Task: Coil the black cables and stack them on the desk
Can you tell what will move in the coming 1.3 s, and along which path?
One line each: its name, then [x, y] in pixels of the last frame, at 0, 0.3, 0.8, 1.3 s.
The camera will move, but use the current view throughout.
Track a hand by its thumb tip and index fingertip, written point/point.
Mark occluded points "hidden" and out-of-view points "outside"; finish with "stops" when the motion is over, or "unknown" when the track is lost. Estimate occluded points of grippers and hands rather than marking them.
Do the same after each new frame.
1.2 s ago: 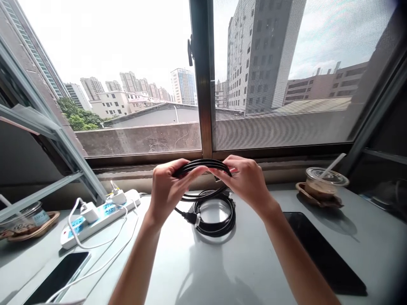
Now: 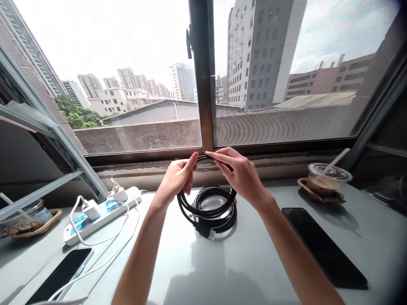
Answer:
coiled black cable: [207, 191] [219, 174] [216, 205] [213, 205]
left hand: [200, 153]/[193, 174] [209, 172]/[204, 172] [201, 203]/[197, 198] [204, 188]/[193, 193]
right hand: [216, 162]/[206, 153] [236, 154]/[230, 144] [226, 193]/[224, 190] [222, 188]/[225, 182]

